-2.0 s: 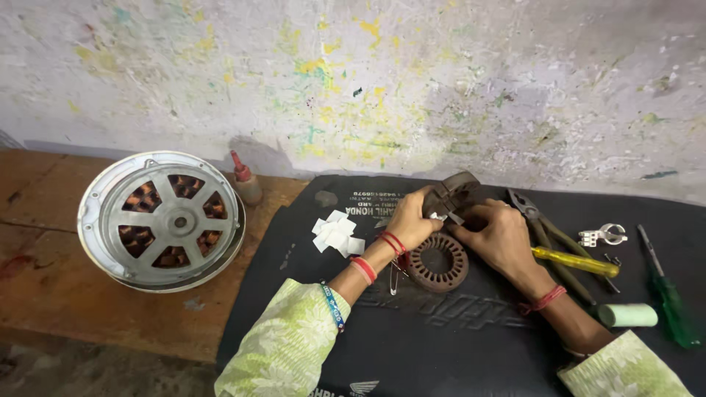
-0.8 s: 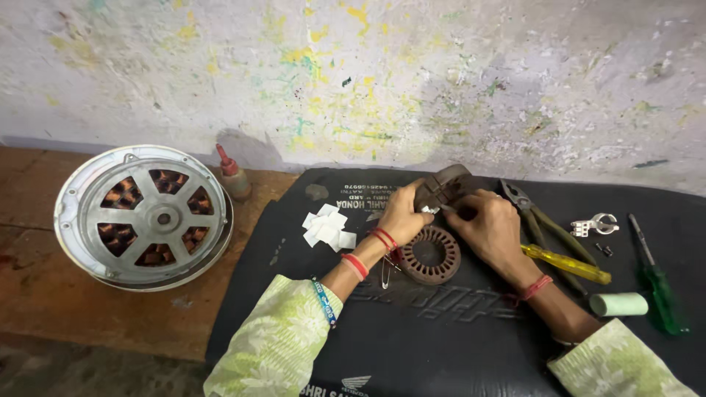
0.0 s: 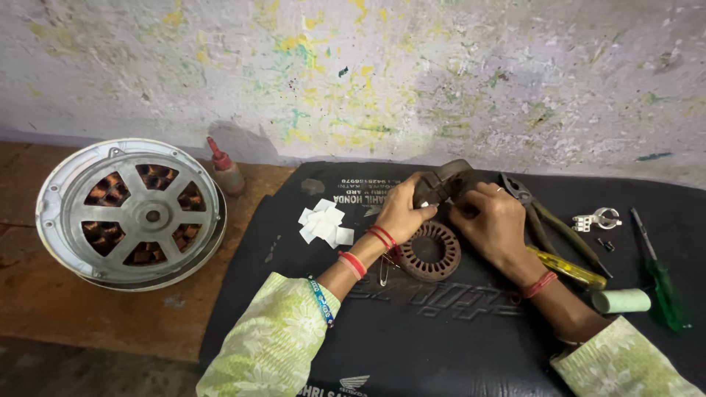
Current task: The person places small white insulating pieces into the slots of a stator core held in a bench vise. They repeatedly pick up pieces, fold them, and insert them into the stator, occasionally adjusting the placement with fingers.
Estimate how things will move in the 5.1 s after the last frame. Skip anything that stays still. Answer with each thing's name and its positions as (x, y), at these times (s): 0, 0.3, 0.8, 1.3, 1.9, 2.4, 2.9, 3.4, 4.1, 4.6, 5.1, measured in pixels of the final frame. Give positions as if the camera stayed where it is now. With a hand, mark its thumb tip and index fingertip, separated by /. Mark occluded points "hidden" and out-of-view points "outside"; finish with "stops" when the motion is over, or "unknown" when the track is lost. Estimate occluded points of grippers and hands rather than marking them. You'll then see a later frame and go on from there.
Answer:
small white insulating paper piece: (450, 202) (447, 203) (455, 197) (453, 199) (446, 200) (454, 198) (451, 199) (460, 203) (464, 206) (465, 213) (455, 206)
left hand: (435, 209)/(434, 180) (434, 209)/(432, 173) (442, 200)/(432, 183) (449, 199)/(448, 193) (446, 200)/(442, 185) (444, 197)/(443, 185) (443, 197)/(441, 193) (452, 204)/(454, 203) (463, 215)/(461, 190) (456, 215)/(457, 199) (447, 200)/(446, 196)
right hand: (455, 210)/(462, 204) (451, 210)/(456, 200) (454, 202)/(466, 193) (445, 222)/(458, 205) (449, 213)/(453, 192) (453, 208)/(464, 189) (463, 201)/(463, 195) (470, 191)/(458, 208) (472, 190)/(468, 208) (465, 198)/(459, 218) (471, 200)/(452, 191)

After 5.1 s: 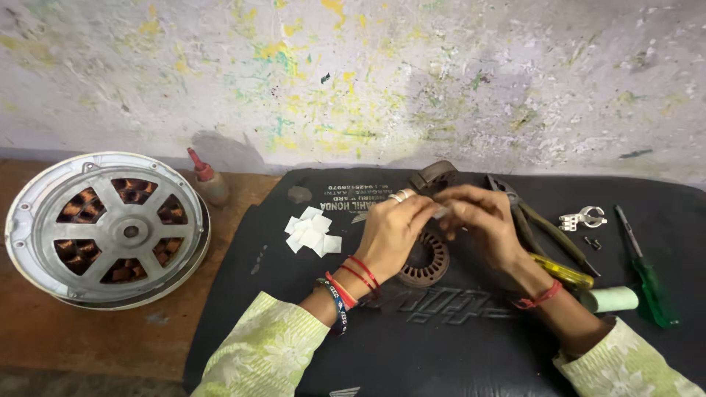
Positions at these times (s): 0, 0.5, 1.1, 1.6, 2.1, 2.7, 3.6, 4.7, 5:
small white insulating paper piece: (441, 212) (437, 203) stops
left hand: (433, 206)/(432, 202) (430, 202)/(434, 196) (429, 204)/(435, 196) (424, 202)/(425, 201) (421, 202)/(423, 200) (421, 201)/(423, 201) (421, 201)/(425, 200) (425, 204)/(433, 188) (426, 201)/(431, 185)
right hand: (458, 205)/(438, 197) (445, 211)/(439, 206) (449, 204)/(444, 199) (449, 205)/(440, 199) (450, 205)/(441, 199) (448, 204)/(440, 198) (442, 208)/(434, 196) (445, 209)/(445, 178) (438, 212)/(437, 186)

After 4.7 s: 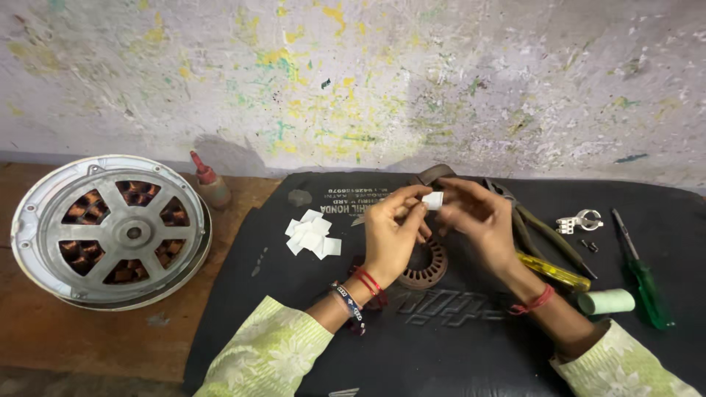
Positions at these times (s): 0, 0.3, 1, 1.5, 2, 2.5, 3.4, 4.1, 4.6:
left hand: (423, 207)/(431, 191) (424, 204)/(429, 189) (421, 205)/(423, 201) (429, 209)/(429, 194) (426, 208)/(428, 207) (437, 218)/(434, 195) (432, 212)/(436, 200) (429, 208)/(431, 208) (432, 213)/(431, 206)
right hand: (442, 212)/(442, 181) (436, 215)/(434, 189) (432, 225)/(443, 188) (438, 217)/(440, 190) (437, 223)/(436, 196) (446, 214)/(446, 197) (444, 213)/(446, 193) (437, 219)/(441, 189) (439, 215)/(442, 204)

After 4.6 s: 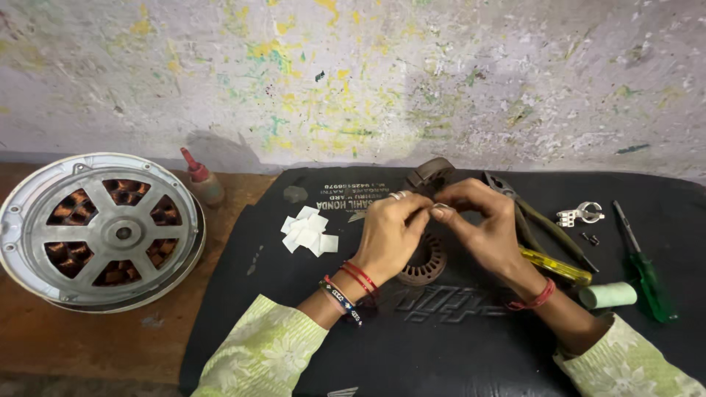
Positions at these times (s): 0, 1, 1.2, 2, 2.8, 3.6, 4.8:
left hand: (430, 209)/(429, 202) (428, 201)/(432, 202) (423, 196)/(427, 203) (423, 199)/(427, 194) (426, 207)/(429, 201) (429, 213)/(436, 190) (433, 208)/(430, 214)
right hand: (438, 211)/(440, 200) (439, 208)/(440, 183) (431, 213)/(440, 183) (439, 210)/(437, 194) (440, 215)/(440, 203) (440, 212)/(439, 200) (447, 204)/(444, 195)

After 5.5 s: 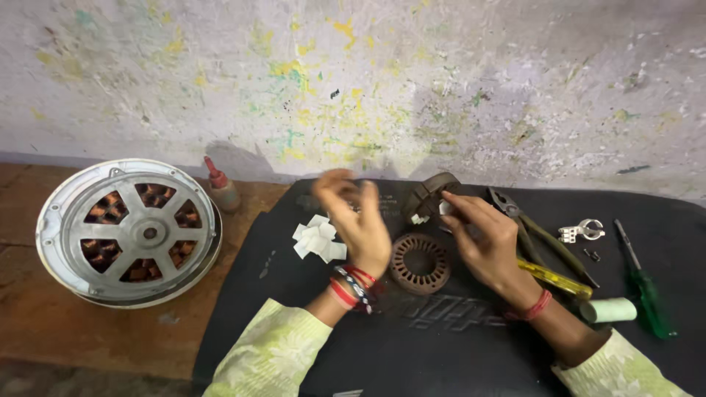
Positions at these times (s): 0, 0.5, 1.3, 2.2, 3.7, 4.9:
left hand: (369, 187)/(346, 172) (427, 210)/(418, 180) (433, 215)/(433, 208) (432, 213)/(433, 206) (431, 214)/(429, 209) (432, 213)/(423, 208)
right hand: (447, 217)/(446, 193) (458, 208)/(468, 170) (443, 226)/(453, 185) (452, 215)/(447, 205) (453, 217)/(446, 201) (448, 215)/(443, 207)

